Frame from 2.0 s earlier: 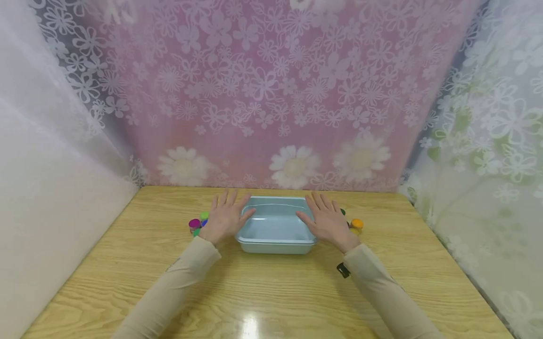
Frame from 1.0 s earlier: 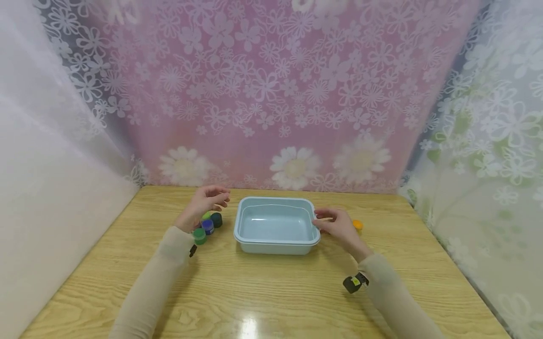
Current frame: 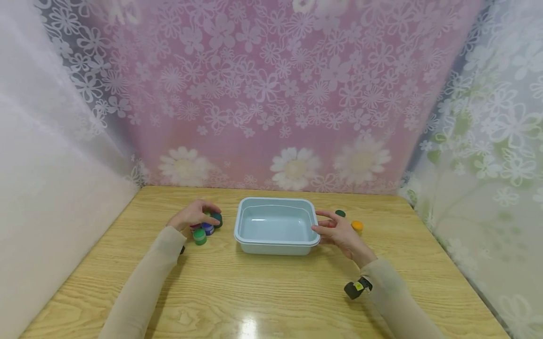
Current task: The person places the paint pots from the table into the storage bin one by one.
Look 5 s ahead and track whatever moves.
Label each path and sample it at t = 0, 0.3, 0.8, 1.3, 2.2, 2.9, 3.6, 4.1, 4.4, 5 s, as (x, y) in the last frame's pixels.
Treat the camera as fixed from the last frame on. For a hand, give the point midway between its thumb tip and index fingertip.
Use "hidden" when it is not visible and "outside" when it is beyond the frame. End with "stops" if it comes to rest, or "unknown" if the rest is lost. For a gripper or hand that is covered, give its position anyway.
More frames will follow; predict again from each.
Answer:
dark teal paint pot: (216, 219) (216, 220) (219, 212) (225, 200) (247, 199) (264, 204) (281, 210) (294, 214) (296, 215) (297, 218)
left hand: (227, 216) (227, 218) (230, 209) (236, 198) (258, 198) (274, 204) (290, 210) (302, 213) (306, 214) (306, 217)

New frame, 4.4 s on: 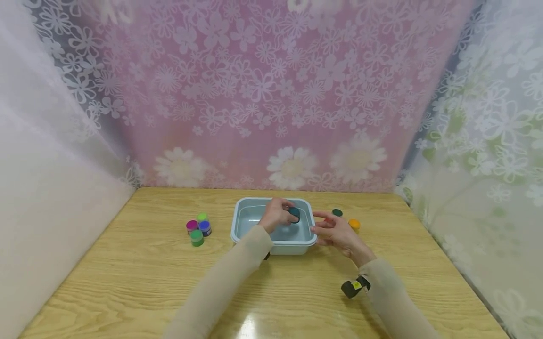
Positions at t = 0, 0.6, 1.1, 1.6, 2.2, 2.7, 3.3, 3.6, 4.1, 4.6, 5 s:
left hand: (303, 213) (303, 216) (302, 220) (299, 218) (298, 216) (293, 212) (288, 206) (280, 204) (259, 202) (245, 205) (227, 208)

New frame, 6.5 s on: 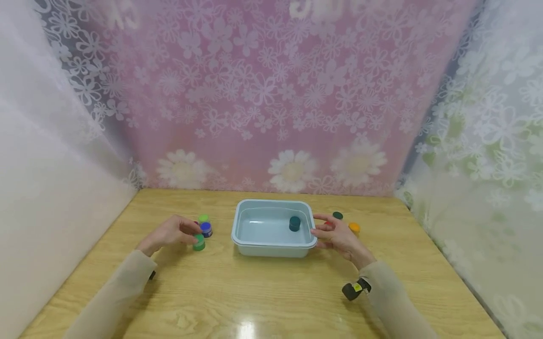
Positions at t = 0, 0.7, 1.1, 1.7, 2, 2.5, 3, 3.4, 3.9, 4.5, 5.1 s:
green paint pot: (199, 242) (201, 239) (206, 226) (221, 213) (234, 209) (256, 211) (274, 219) (283, 222) (287, 222) (291, 227) (292, 233)
left hand: (207, 235) (211, 236) (217, 224) (230, 211) (243, 208) (265, 209) (282, 217) (292, 221) (295, 222) (299, 227) (300, 233)

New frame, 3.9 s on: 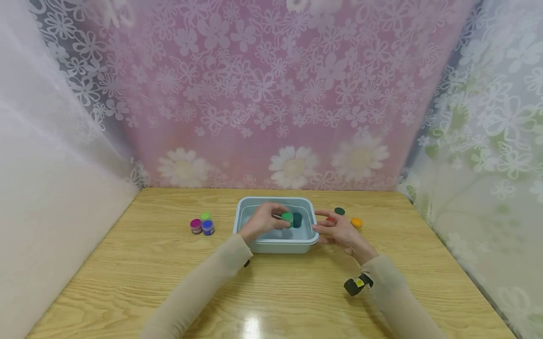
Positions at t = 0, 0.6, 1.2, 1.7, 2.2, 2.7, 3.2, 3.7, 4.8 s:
green paint pot: (288, 219) (292, 224) (294, 230) (295, 229) stops
left hand: (296, 219) (300, 223) (301, 230) (301, 228) (301, 226) (301, 218) (287, 209) (261, 200) (223, 212)

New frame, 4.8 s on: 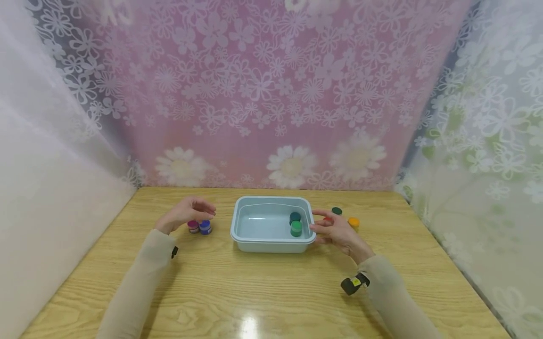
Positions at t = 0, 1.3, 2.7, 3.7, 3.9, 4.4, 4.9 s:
magenta paint pot: (193, 226) (193, 225) (207, 204) (241, 201) (247, 202) (261, 202) (272, 211)
left hand: (221, 212) (202, 223) (216, 202) (250, 199) (256, 199) (271, 204) (282, 210)

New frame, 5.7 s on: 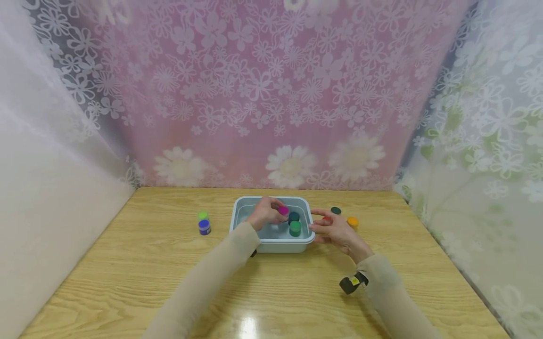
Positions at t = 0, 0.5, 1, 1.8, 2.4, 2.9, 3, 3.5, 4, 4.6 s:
left hand: (292, 213) (287, 217) (287, 218) (288, 216) (286, 214) (278, 203) (276, 200) (261, 198) (241, 202) (218, 213)

